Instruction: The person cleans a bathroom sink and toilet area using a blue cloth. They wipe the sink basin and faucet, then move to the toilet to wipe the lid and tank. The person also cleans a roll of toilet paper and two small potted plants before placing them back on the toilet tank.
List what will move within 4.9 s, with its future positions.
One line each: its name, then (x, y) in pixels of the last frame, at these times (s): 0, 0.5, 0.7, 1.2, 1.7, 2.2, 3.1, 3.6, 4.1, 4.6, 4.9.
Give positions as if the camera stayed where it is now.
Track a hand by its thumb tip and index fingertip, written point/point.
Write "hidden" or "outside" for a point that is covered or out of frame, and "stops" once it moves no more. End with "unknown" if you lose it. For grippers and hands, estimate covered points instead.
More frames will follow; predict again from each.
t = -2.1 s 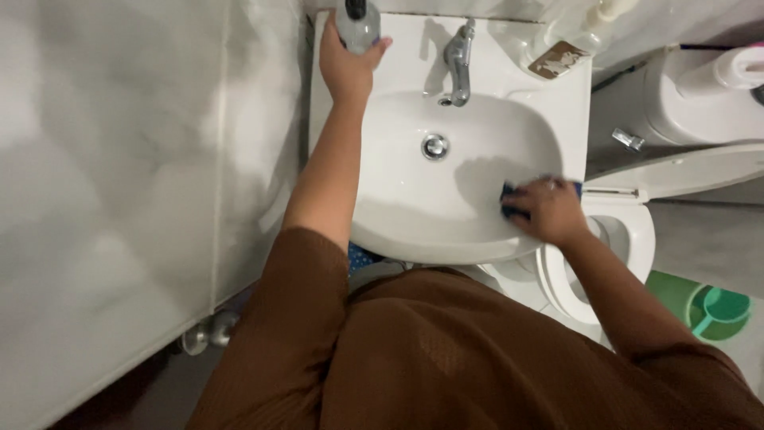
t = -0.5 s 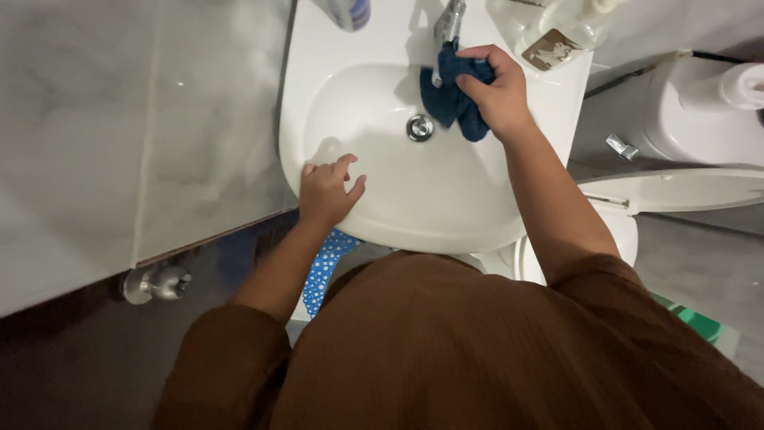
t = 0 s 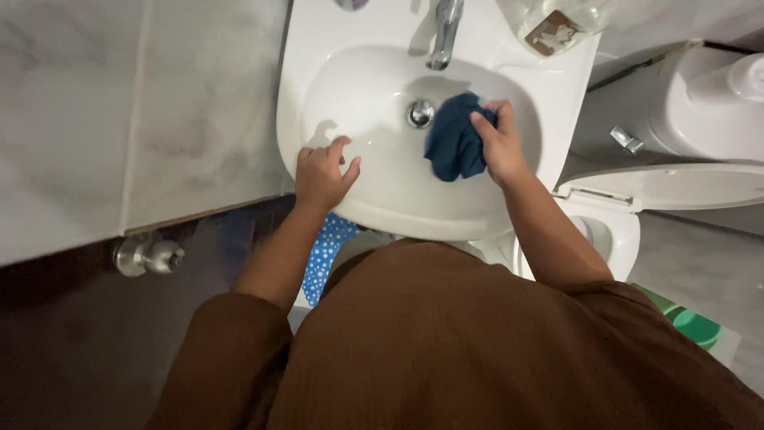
dark blue cloth: (457, 137) (421, 136) (366, 123) (465, 151) (436, 176) (389, 129) (403, 110) (401, 109) (410, 87) (411, 88) (402, 87)
left hand: (359, 161)/(348, 141) (360, 164)/(346, 142) (355, 164)/(339, 142) (344, 164)/(325, 138) (345, 167)/(327, 143) (351, 174)/(332, 148) (362, 154)/(343, 138) (378, 86)/(386, 98) (395, 64)/(409, 85) (407, 73)/(414, 78) (406, 81)/(405, 80)
right hand: (469, 116)/(478, 111) (423, 172)/(411, 126) (360, 160)/(355, 110) (461, 178)/(453, 155) (420, 193)/(434, 169) (403, 114)/(428, 90) (422, 115)/(443, 85) (396, 116)/(425, 90) (413, 62)/(421, 44) outside outside

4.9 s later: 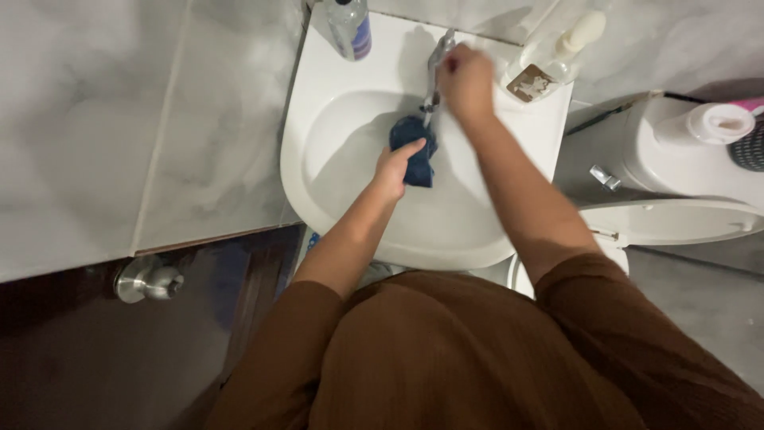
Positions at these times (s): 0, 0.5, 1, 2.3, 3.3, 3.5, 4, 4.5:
dark blue cloth: (413, 148) (416, 185) (408, 186) (418, 194) (426, 198) (430, 200) (405, 213) (388, 188)
chrome faucet handle: (450, 43) (431, 58) stops
left hand: (418, 144)/(416, 142) (411, 189)/(419, 160) (387, 159)/(390, 167) (403, 147)/(418, 157) (423, 177)/(416, 186) (429, 185)/(422, 190) (411, 197)/(400, 201) (398, 174)/(385, 168)
right hand: (444, 66)/(447, 67) (434, 192)/(426, 145) (421, 190)/(429, 158) (411, 180)/(427, 154) (438, 170)/(429, 169) (438, 174)/(425, 172) (416, 181)/(405, 175) (410, 162)/(409, 147)

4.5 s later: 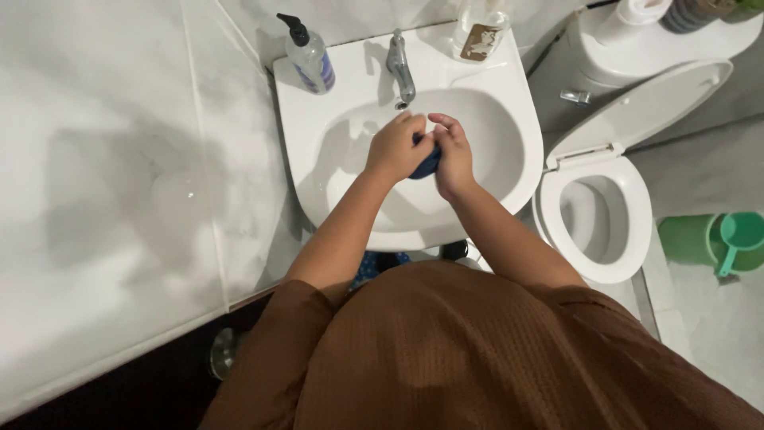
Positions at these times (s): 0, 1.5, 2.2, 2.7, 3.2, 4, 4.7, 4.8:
dark blue cloth: (426, 159) (476, 139) (434, 189) (431, 157) (452, 184) (454, 185) (413, 182) (411, 176)
left hand: (430, 142)/(417, 141) (409, 171)/(404, 169) (369, 223)/(374, 212) (399, 163)/(393, 168) (407, 179)/(431, 160) (420, 196)/(417, 185) (393, 214)/(385, 210) (380, 192)/(370, 184)
right hand: (436, 127)/(430, 115) (538, 73)/(547, 51) (527, 183)/(516, 175) (473, 141)/(486, 134) (473, 189)/(464, 174) (488, 146)/(480, 145) (461, 192)/(451, 189) (456, 169)/(448, 157)

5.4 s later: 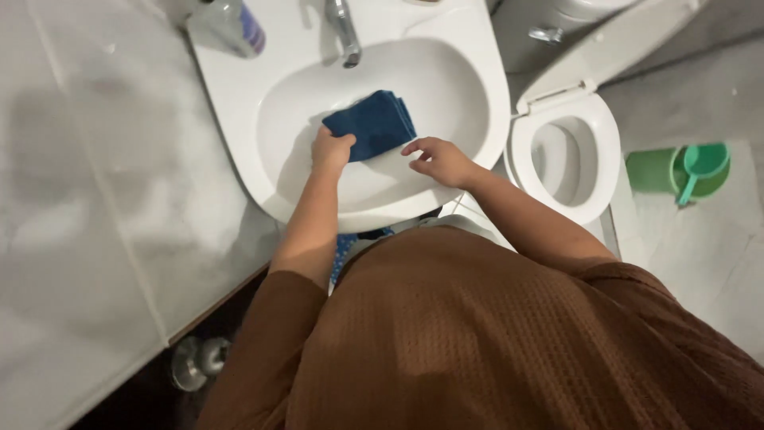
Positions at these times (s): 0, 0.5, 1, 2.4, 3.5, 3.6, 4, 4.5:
dark blue cloth: (371, 125) (474, 148) (566, 133) outside (709, 178) (713, 171) (636, 152) (659, 104)
white toilet lid: (615, 45) (615, 45) (615, 45) (740, 72) (686, 108) (689, 109) (691, 102) (691, 102)
left hand: (357, 141)/(340, 132) (474, 181)/(503, 149) (546, 127)/(553, 90) (616, 132)/(619, 120) (605, 194)/(607, 188) (607, 192)/(607, 190) (597, 168)/(596, 164) (597, 165)/(592, 130)
right hand: (414, 166)/(408, 156) (470, 123)/(438, 124) (636, 123)/(566, 114) outside (719, 172)/(707, 177) (715, 162)/(709, 167) (631, 161)/(637, 149) (646, 113)/(661, 95)

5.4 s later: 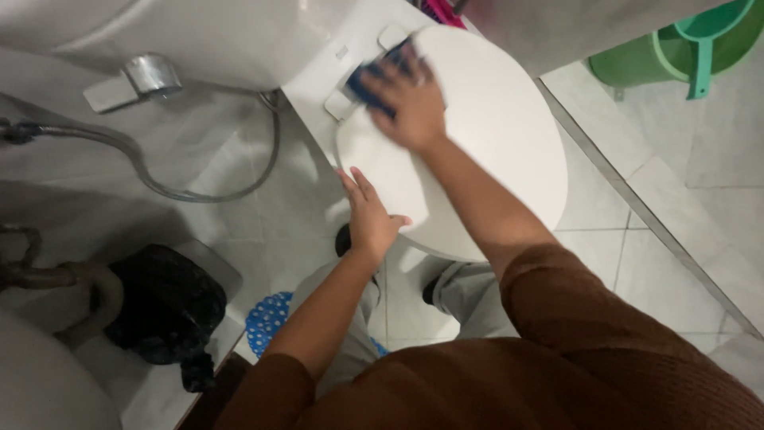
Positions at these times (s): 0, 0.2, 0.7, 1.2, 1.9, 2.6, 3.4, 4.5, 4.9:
dark blue cloth: (382, 79) (415, 162) (434, 36) (487, 194) (502, 205) (343, 99) (307, 110) outside (137, 11)
left hand: (407, 217)/(350, 170) (408, 218)/(350, 167) (410, 219)/(348, 165) (403, 216)/(344, 167) (390, 185)/(357, 158) (383, 193)/(356, 169) (379, 190)/(361, 162) (186, 177)/(126, 132) (162, 109)/(47, 52)
right hand: (374, 109)/(367, 72) (403, 187)/(392, 157) (414, 66)/(417, 24) (472, 216)/(467, 187) (485, 222)/(492, 195) (329, 116)/(328, 85) (314, 110)/(313, 95) (141, 46)/outside (150, 74)/(119, 22)

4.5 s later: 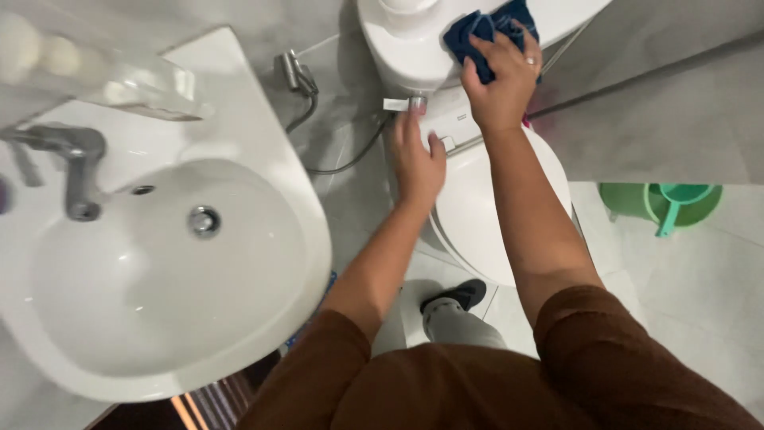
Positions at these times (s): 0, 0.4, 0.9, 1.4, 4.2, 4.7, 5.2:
dark blue cloth: (489, 36) (479, 47) (487, 62) (495, 72) (514, 40) (526, 42) (484, 45)
left hand: (432, 139)/(423, 105) (418, 104)/(374, 68) (387, 114)/(381, 80) (387, 113)/(373, 123) unknown
right hand: (466, 62)/(470, 40) (461, 75)/(465, 51) (464, 79)/(470, 68) (477, 81)/(481, 82) (501, 35)/(515, 10) (513, 40)/(528, 17) (468, 87)/(473, 40)

